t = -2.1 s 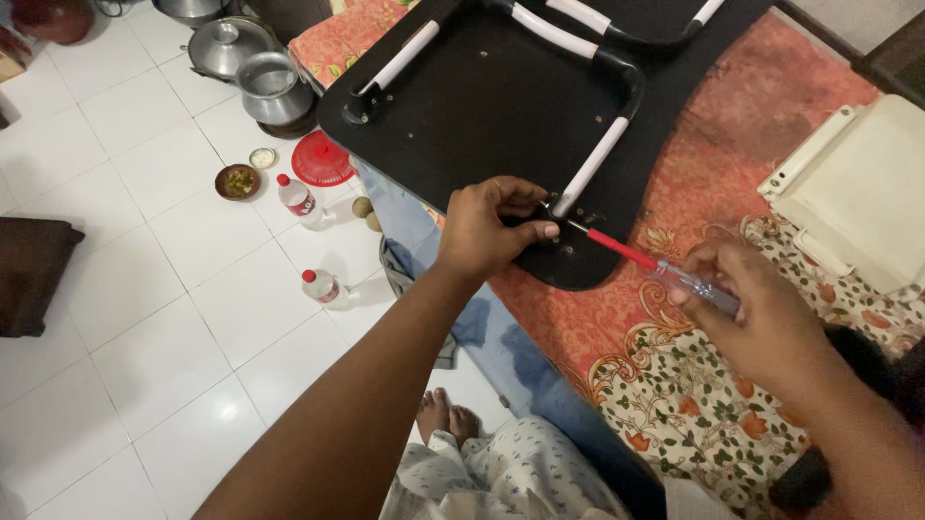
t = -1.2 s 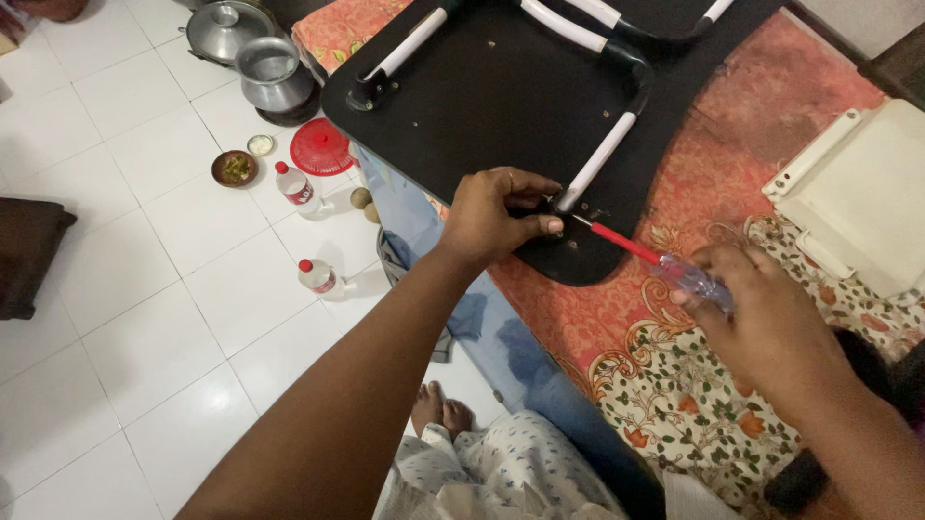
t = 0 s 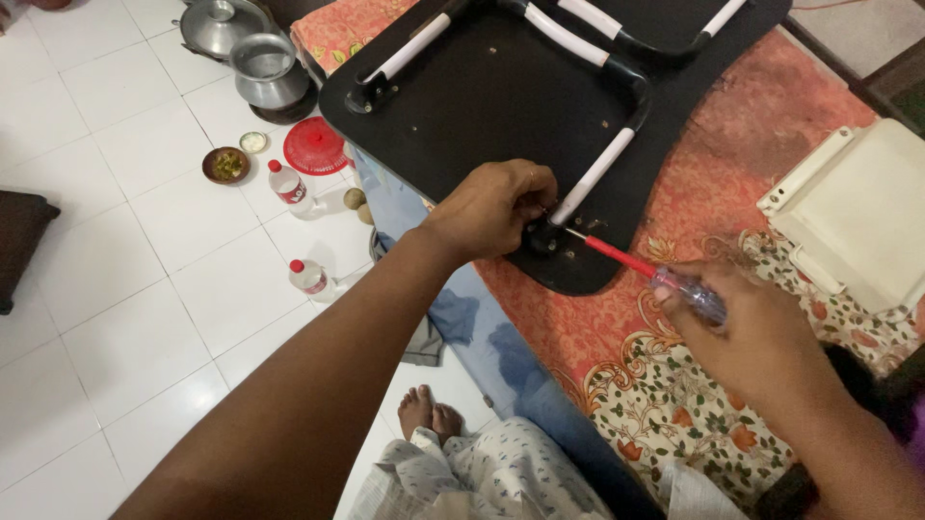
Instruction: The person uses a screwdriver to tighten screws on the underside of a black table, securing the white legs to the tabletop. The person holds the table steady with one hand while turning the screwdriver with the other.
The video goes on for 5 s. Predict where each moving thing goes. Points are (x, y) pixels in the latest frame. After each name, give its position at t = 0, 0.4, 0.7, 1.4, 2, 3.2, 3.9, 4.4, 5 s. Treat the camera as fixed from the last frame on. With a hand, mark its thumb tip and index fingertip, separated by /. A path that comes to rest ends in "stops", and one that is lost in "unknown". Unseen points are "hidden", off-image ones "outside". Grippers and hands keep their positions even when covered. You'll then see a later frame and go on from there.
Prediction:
red screwdriver with clear handle: (650, 272) (649, 273) (646, 277) (666, 248) (598, 170) stops
right hand: (662, 304)/(677, 282) (659, 298)/(675, 284) (655, 297)/(672, 285) (649, 289)/(673, 293) (551, 206)/(572, 226) (555, 202)/(571, 224) stops

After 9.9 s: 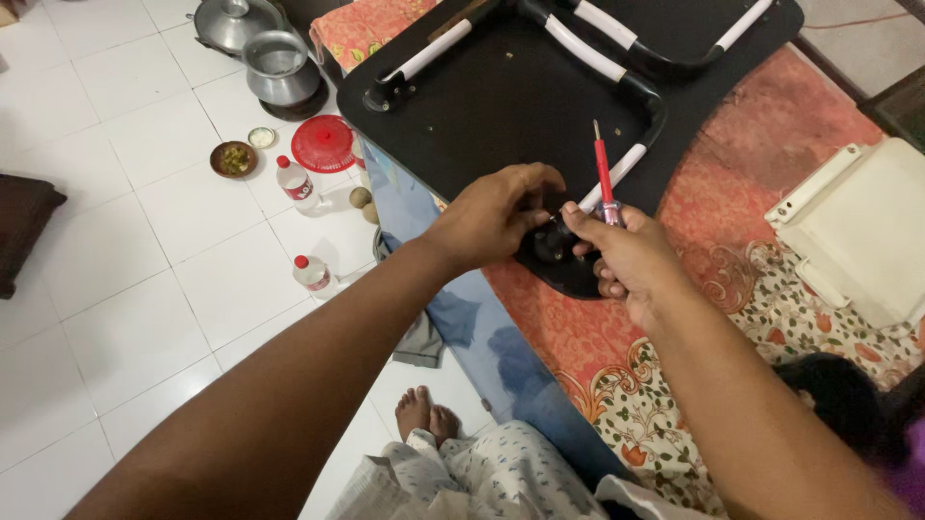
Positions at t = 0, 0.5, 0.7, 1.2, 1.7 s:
left hand: (542, 220)/(551, 194) (538, 217)/(547, 214) (549, 195)/(547, 194) (547, 218)/(552, 211) (549, 193)/(544, 191)

